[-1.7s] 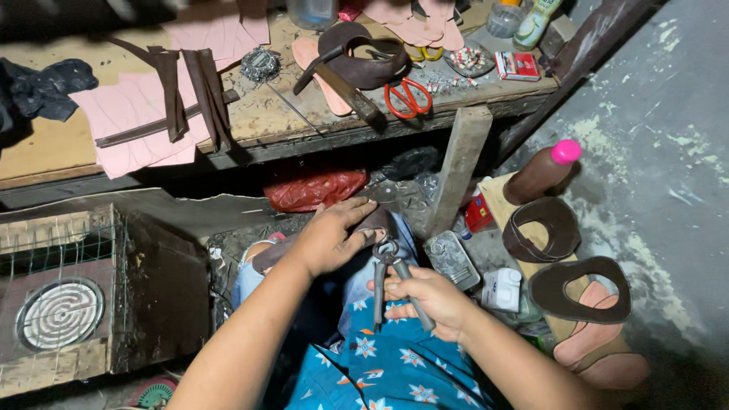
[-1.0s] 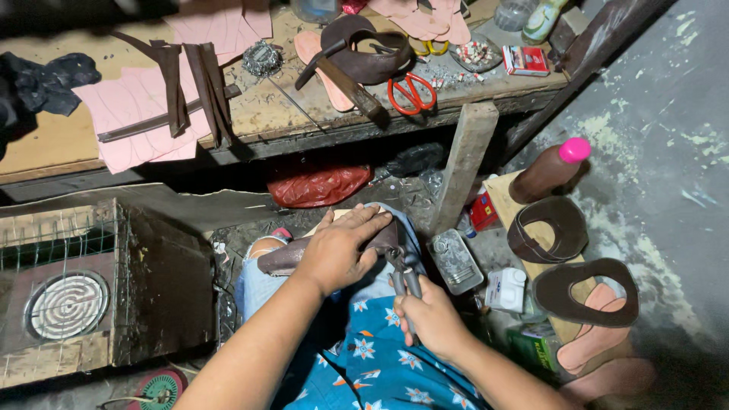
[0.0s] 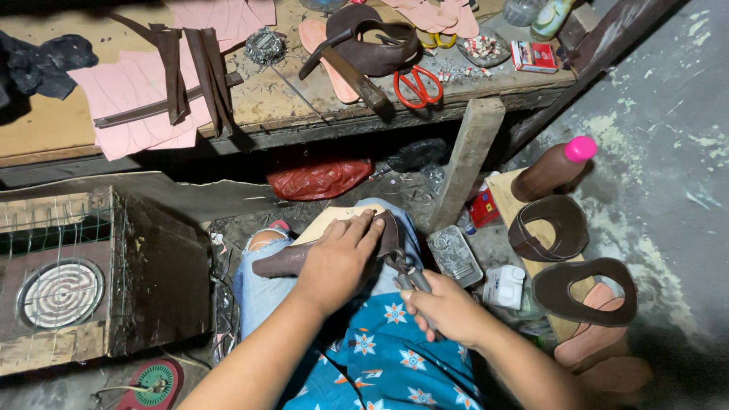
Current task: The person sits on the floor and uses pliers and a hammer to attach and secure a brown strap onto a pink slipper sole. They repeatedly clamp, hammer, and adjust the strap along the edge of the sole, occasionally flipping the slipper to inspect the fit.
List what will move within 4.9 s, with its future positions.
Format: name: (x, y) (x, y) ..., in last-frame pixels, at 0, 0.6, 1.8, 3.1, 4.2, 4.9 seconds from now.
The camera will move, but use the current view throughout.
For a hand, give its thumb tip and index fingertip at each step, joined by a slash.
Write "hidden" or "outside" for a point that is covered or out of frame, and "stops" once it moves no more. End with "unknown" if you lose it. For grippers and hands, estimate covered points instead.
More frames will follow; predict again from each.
brown slipper on wooden last: (333, 241) (352, 229) (237, 253) (240, 223) (282, 218) (241, 261)
metal pliers: (410, 282) (397, 280) (294, 302) (378, 256) stops
left hand: (368, 257)/(379, 218) (370, 236)/(383, 198) (248, 276)/(201, 211) (234, 211)/(179, 189) (275, 248)/(258, 226) (219, 255)/(223, 219)
right hand: (406, 297)/(410, 302) (404, 287)/(382, 271) (316, 307)/(305, 300) (267, 247)/(259, 213) (289, 236)/(304, 213) (276, 238)/(258, 215)

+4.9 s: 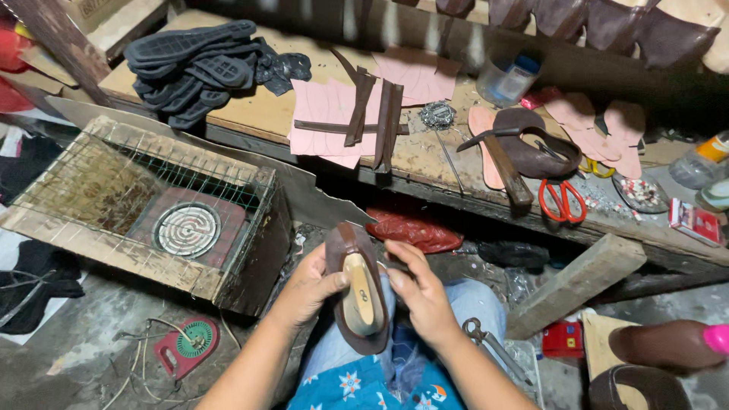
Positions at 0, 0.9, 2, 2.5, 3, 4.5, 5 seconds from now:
brown slipper on wooden last: (358, 287) (374, 309) (395, 290) (416, 292) (418, 298) (419, 291) (420, 290)
metal pliers: (490, 346) (490, 346) (490, 346) (473, 343) (434, 363) (405, 328) (436, 326)
left hand: (349, 275)/(357, 244) (365, 330)/(384, 277) (365, 309)/(372, 312) (379, 298)/(385, 274) (374, 306)/(386, 286) (390, 294)/(392, 267) (389, 309)/(392, 274)
right hand: (393, 282)/(385, 254) (417, 318)/(403, 253) (453, 315)/(434, 278) (467, 351)/(484, 315) (420, 357)/(416, 347) (399, 336)/(406, 331) (437, 344)/(442, 324)

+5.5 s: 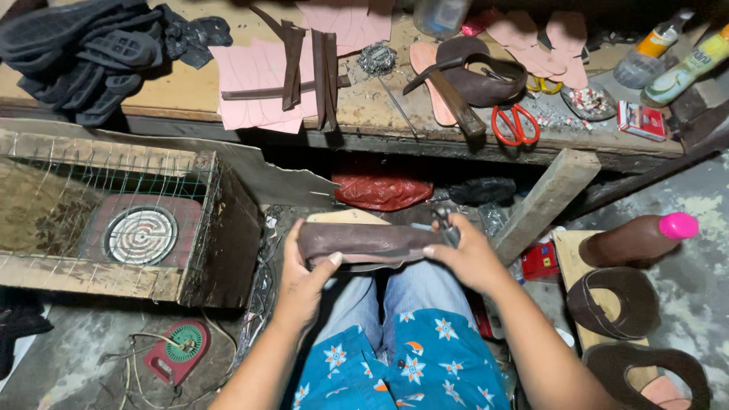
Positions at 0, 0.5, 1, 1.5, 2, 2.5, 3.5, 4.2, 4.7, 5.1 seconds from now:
brown slipper on wooden last: (364, 240) (406, 248) (399, 264) (409, 251) (414, 249) (405, 257) (370, 282) (369, 304) (355, 267) (397, 255)
metal pliers: (447, 230) (456, 274) (446, 282) (430, 259) (427, 260) (441, 279) (426, 281) (420, 293) (435, 257) (447, 226)
left hand: (340, 259)/(319, 223) (401, 261)/(402, 222) (409, 284)/(418, 249) (407, 262)/(406, 231) (415, 251)/(416, 226) (419, 254)/(399, 252) (375, 292)/(352, 226) (375, 306)/(337, 241) (352, 276)/(364, 261) (362, 271)/(369, 258)
right hand: (427, 251)/(435, 228) (449, 290)/(453, 268) (448, 304)/(452, 278) (426, 275)/(440, 265) (446, 282)/(446, 269) (444, 301)/(447, 280) (413, 286)/(405, 267) (408, 301)/(403, 285) (418, 282)/(425, 252) (437, 251)/(448, 221)

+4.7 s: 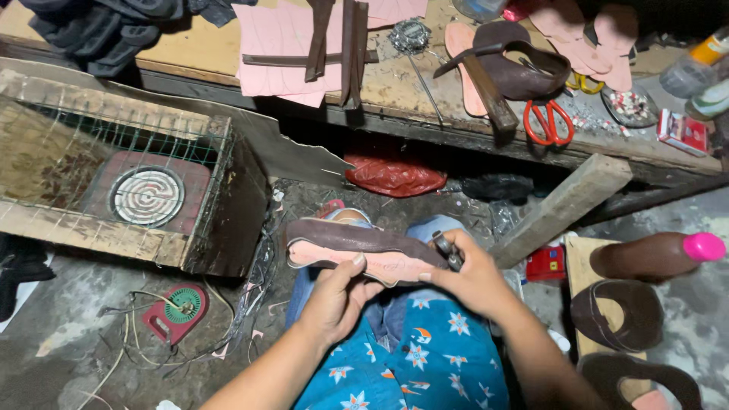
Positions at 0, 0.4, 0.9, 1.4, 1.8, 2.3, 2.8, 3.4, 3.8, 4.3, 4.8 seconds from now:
brown slipper on wooden last: (364, 253) (409, 245) (408, 249) (404, 247) (408, 240) (411, 246) (410, 243) (413, 243) stops
metal pliers: (449, 252) (465, 221) (422, 277) (418, 265) (415, 263) (435, 266) (432, 263) (434, 292) (448, 286) (455, 295) (448, 301)
left hand: (362, 262)/(375, 247) (372, 258)/(380, 245) (376, 270)/(386, 237) (381, 276)/(388, 240) (392, 260)/(398, 227) (404, 267)/(408, 229) (400, 262)/(404, 226) (407, 255)/(407, 223) (410, 260)/(408, 229) (417, 259)/(410, 233) (423, 255)/(408, 237)
right hand: (427, 275)/(438, 245) (449, 245)/(464, 216) (434, 289)/(435, 276) (430, 281)/(437, 272) (434, 282)/(434, 274) (444, 284)/(449, 271) (436, 276)/(441, 266) (424, 289)/(406, 273) (430, 285)/(425, 276) (439, 285)/(414, 284) (437, 321)/(430, 300)

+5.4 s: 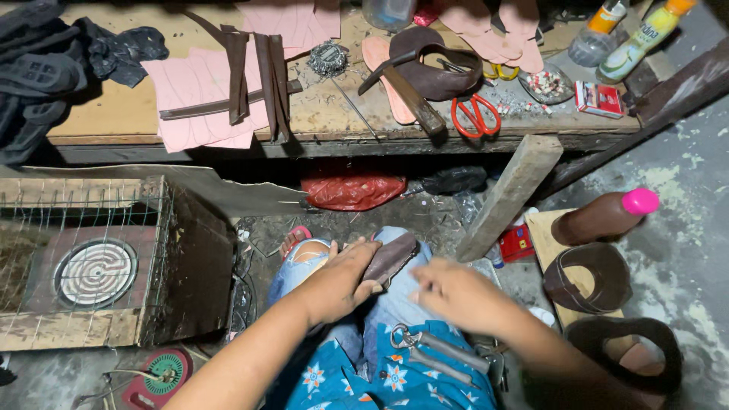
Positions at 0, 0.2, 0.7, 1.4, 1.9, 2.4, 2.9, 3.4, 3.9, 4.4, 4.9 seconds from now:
brown slipper on wooden last: (376, 265) (374, 267) (349, 266) (361, 261) (357, 261) (354, 259) (386, 269) (326, 228) (319, 267) (332, 255) (326, 259)
metal pliers: (431, 350) (431, 350) (431, 350) (431, 350) (431, 350) (431, 350) (431, 350) (431, 350) (431, 350) (405, 331) (395, 330)
wooden-handled hammer: (411, 97) (411, 97) (412, 78) (434, 257) (423, 259) (406, 268) (401, 130) stops
left hand: (378, 288)/(378, 244) (376, 291)/(378, 241) (315, 305)/(303, 268) (319, 276)/(323, 254) (320, 270)/(324, 250) (322, 271)/(323, 251) (384, 294)/(376, 254) (320, 235)/(301, 213) (318, 280)/(307, 245) (316, 284)/(297, 265) (308, 306)/(301, 253)
right hand: (420, 297)/(416, 268) (418, 166)/(436, 131) (431, 112)/(428, 116) (444, 284)/(450, 278) (423, 282)/(434, 275) (390, 292)/(406, 279) (415, 160)/(423, 130) (372, 224)/(367, 201) (338, 273)/(335, 258) (399, 334)/(401, 287) (389, 347)/(384, 332)

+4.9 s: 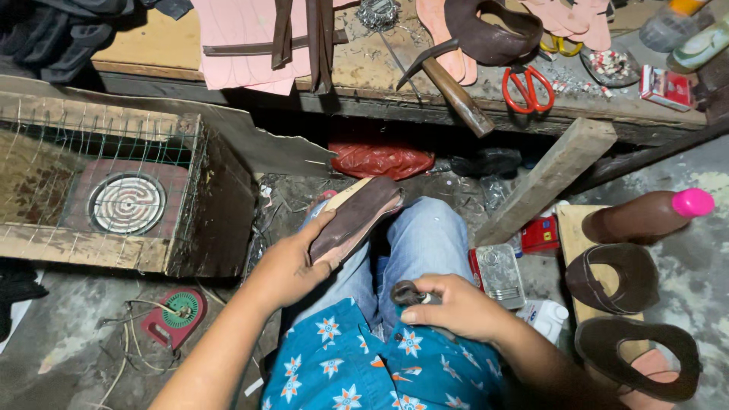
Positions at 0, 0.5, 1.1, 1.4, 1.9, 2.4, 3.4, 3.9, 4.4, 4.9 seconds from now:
brown slipper on wooden last: (354, 220) (347, 217) (362, 221) (374, 227) (379, 224) (378, 221) (384, 220) (384, 218) stops
metal pliers: (418, 297) (371, 256) (365, 261) (366, 260) (379, 253) (388, 254) (391, 247) (396, 241) (400, 236) (415, 269)
left hand: (332, 263)/(330, 210) (336, 269)/(328, 214) (344, 272)/(347, 219) (348, 264)/(354, 221) (355, 256)/(365, 220) (362, 244)/(371, 217) (370, 242)/(378, 212) (371, 247)/(382, 211) (380, 238)/(386, 204) (385, 234)/(381, 196)
right hand: (407, 314)/(403, 300) (371, 272)/(371, 258) (371, 273)/(374, 258) (385, 284)/(384, 269) (401, 274)/(398, 259) (398, 263)/(396, 248) (407, 264)/(408, 255) (411, 254)/(412, 243) (416, 248)/(418, 237) (432, 281)/(429, 265)

